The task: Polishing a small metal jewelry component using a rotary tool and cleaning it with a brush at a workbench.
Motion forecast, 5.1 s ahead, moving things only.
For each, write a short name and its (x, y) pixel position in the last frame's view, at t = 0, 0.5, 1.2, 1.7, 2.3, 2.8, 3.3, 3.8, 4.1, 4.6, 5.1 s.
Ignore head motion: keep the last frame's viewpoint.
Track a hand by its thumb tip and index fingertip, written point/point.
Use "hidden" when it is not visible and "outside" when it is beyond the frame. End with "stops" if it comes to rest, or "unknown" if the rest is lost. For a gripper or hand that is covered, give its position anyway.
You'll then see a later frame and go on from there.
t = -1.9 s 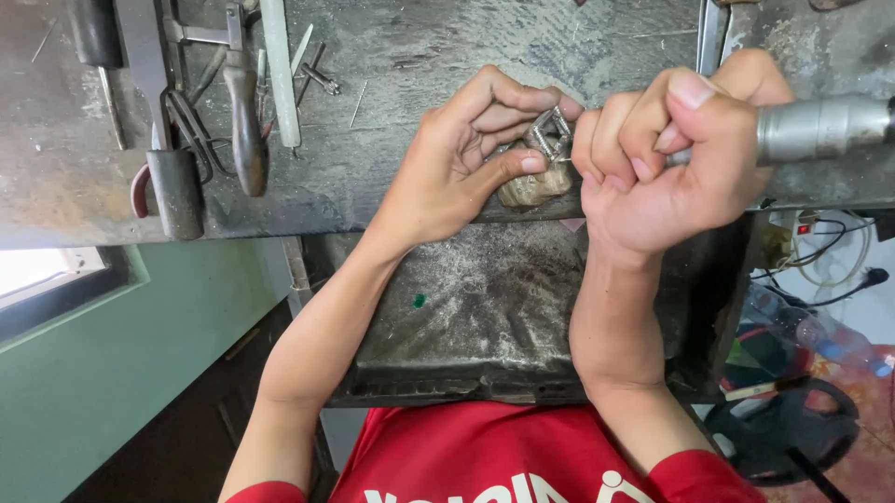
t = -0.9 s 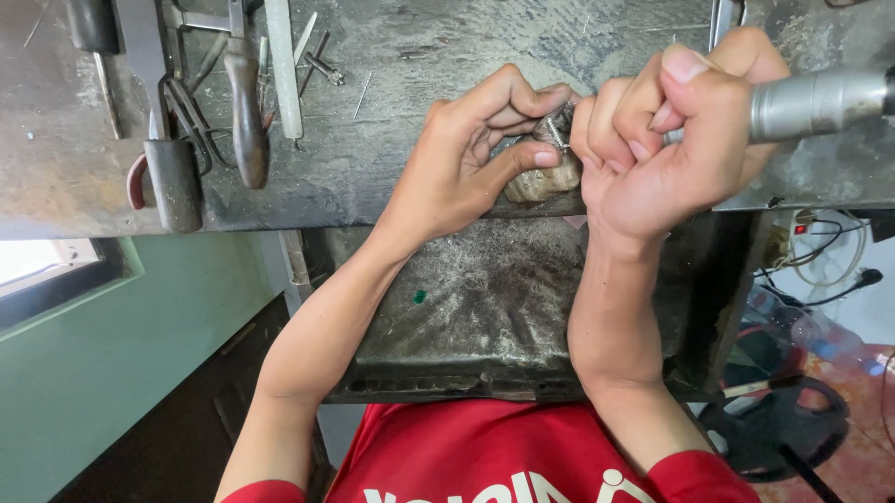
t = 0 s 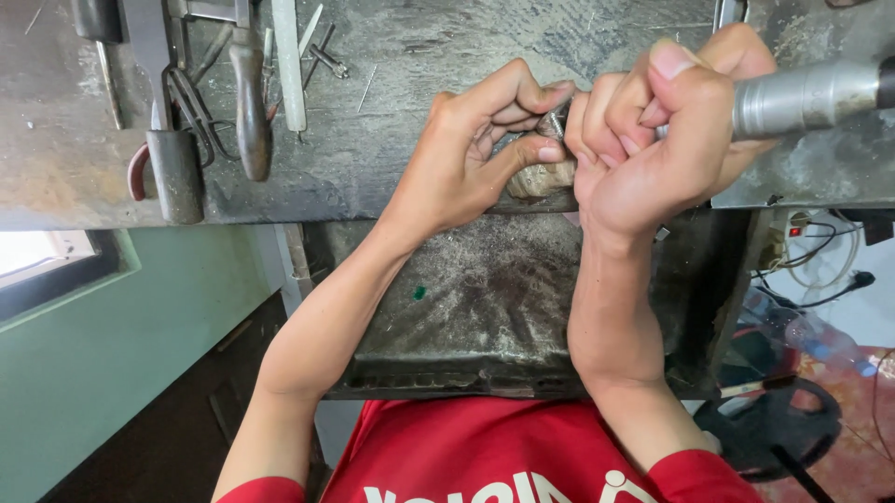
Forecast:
silver rotary tool handpiece: (757, 108) (812, 147) (795, 130) (790, 129) (786, 133) (789, 134) (776, 120) (757, 124) (750, 128) (753, 130) (795, 137)
left hand: (564, 146)/(535, 132) (556, 149)/(553, 114) (561, 156)/(552, 117) (560, 156)/(548, 120) (561, 156)/(545, 120) (563, 155)/(544, 122) (565, 152)/(530, 128) (569, 151)/(524, 126) (565, 151)/(520, 130) (567, 151)/(527, 130) (560, 156)/(537, 123)
right hand: (666, 67)/(678, 112) (877, 83)/(758, 146) (716, 74)/(717, 120) (710, 72)/(716, 118) (705, 75)/(718, 115) (708, 72)/(712, 122) (695, 66)/(705, 112) (671, 75)/(690, 119) (665, 78)/(681, 121) (668, 83)/(683, 121) (708, 87)/(711, 129)

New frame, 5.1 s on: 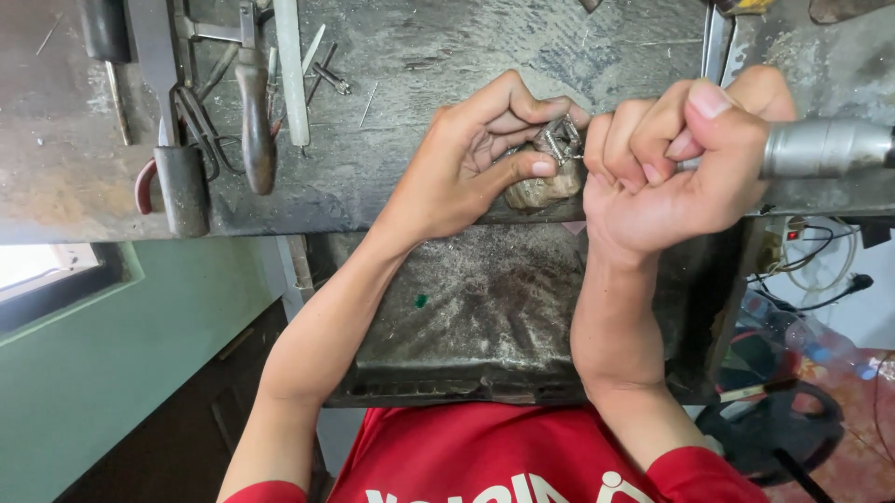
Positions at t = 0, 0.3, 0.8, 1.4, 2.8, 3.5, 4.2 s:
small square silver jewelry piece: (561, 138) (556, 139) (554, 141) (531, 139) (525, 141) (522, 144) (549, 137)
silver rotary tool handpiece: (786, 149) (765, 146) (799, 137) (844, 146) (837, 140) (839, 136) (823, 137)
left hand: (559, 167)/(537, 135) (559, 167)/(534, 138) (560, 169)/(548, 117) (538, 155)/(522, 112) (548, 159)/(505, 111) (544, 161)/(496, 115) (556, 165)/(532, 96)
right hand: (701, 101)/(705, 141) (679, 98)/(685, 143) (711, 90)/(710, 139) (764, 89)/(743, 144) (771, 77)/(746, 136) (785, 63)/(744, 131) (852, 82)/(733, 133)

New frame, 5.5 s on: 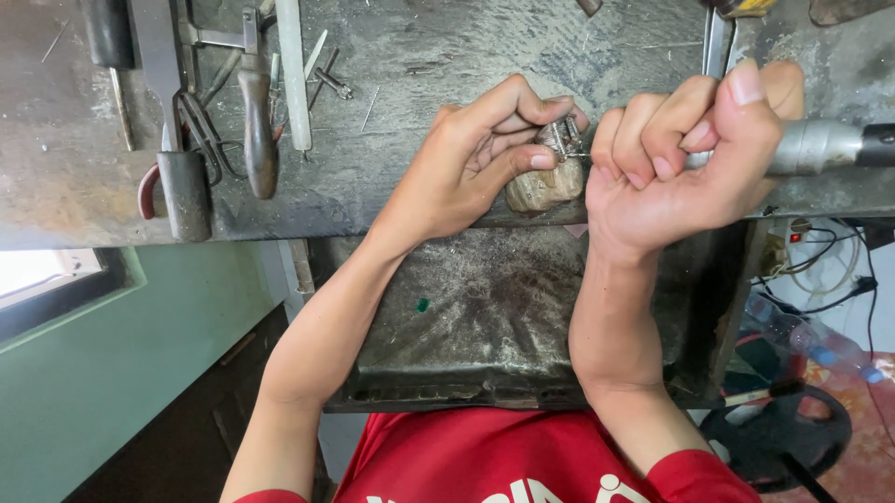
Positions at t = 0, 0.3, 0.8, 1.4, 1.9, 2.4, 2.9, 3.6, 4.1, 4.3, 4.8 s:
silver rotary tool handpiece: (792, 148) (791, 148) (791, 150) (777, 139) (774, 136) (773, 133) (769, 135) (811, 150) (785, 149) (779, 145) (763, 121)
right hand: (740, 84)/(715, 136) (736, 84)/(714, 136) (733, 88)/(714, 136) (708, 78)/(705, 131) (703, 78)/(701, 131) (697, 81)/(699, 133) (696, 80)/(696, 133) (737, 91)/(729, 138) (708, 90)/(705, 142) (704, 88)/(703, 135) (683, 70)/(689, 124)

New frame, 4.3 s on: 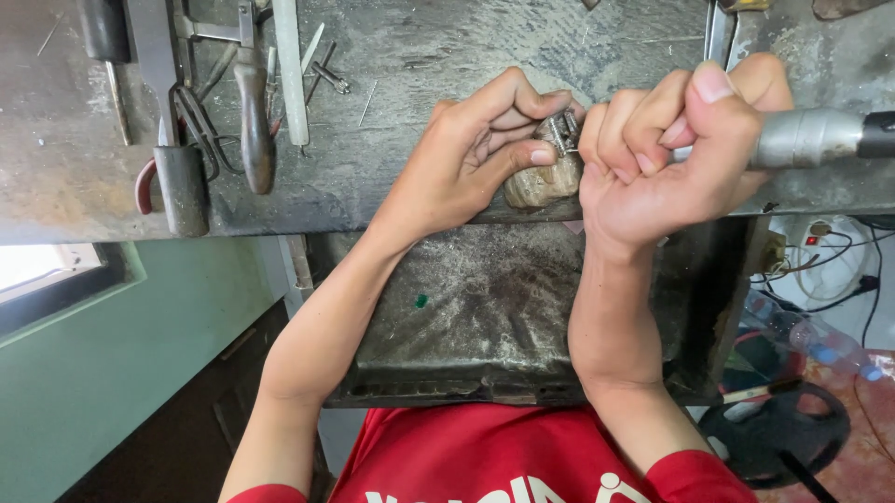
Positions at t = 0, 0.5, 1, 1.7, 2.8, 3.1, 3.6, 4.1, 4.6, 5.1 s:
silver rotary tool handpiece: (778, 140) (761, 116) (759, 116) (801, 132) (762, 129) (761, 118) (760, 115) (778, 136) (771, 139) (751, 125)
right hand: (702, 82)/(701, 130) (681, 63)/(686, 119) (683, 61)/(690, 117) (720, 78)/(709, 130) (680, 77)/(686, 130) (678, 69)/(687, 122) (675, 69)/(683, 122) (693, 82)/(696, 137) (688, 87)/(689, 137) (666, 80)/(675, 132)

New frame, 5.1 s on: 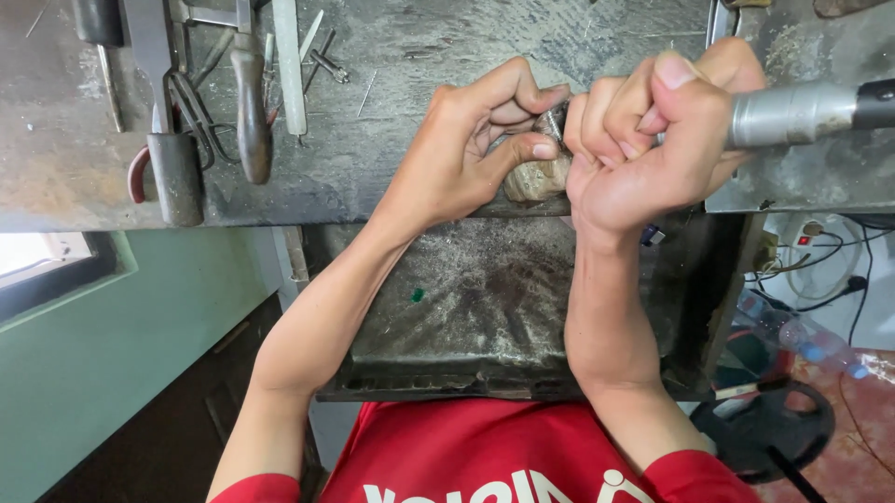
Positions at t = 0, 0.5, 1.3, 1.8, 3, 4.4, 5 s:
small square silver jewelry piece: (551, 124) (557, 124) (538, 116) (537, 129) (532, 133) (528, 135) (559, 126)
silver rotary tool handpiece: (752, 119) (771, 118) (857, 147) (872, 156) (860, 149) (858, 139) (789, 124)
left hand: (558, 143)/(525, 125) (561, 144)/(525, 125) (539, 139)/(545, 95) (538, 145)/(524, 121) (547, 155)/(517, 121) (554, 171)/(510, 118) (552, 146)/(534, 126)
right hand: (669, 72)/(676, 125) (687, 72)/(684, 124) (771, 91)/(754, 139) (791, 99)/(763, 150) (780, 93)/(758, 143) (779, 82)/(756, 137) (738, 54)/(703, 120)

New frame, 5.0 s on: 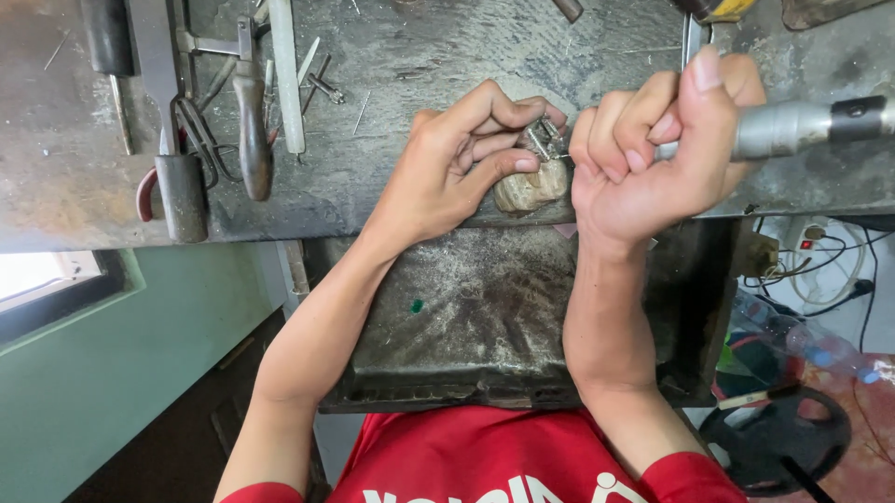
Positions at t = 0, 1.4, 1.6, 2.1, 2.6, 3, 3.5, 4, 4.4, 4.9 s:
silver rotary tool handpiece: (757, 131) (730, 128) (730, 127) (732, 123) (742, 128) (729, 122) (757, 128) (740, 124) (731, 121) (740, 120)
right hand: (705, 67)/(678, 129) (647, 87)/(655, 131) (647, 85)/(658, 129) (646, 84)/(657, 127) (659, 86)/(662, 133) (645, 86)/(660, 129) (672, 86)/(677, 133) (656, 84)/(662, 127) (646, 87)/(667, 125) (654, 85)/(662, 127)

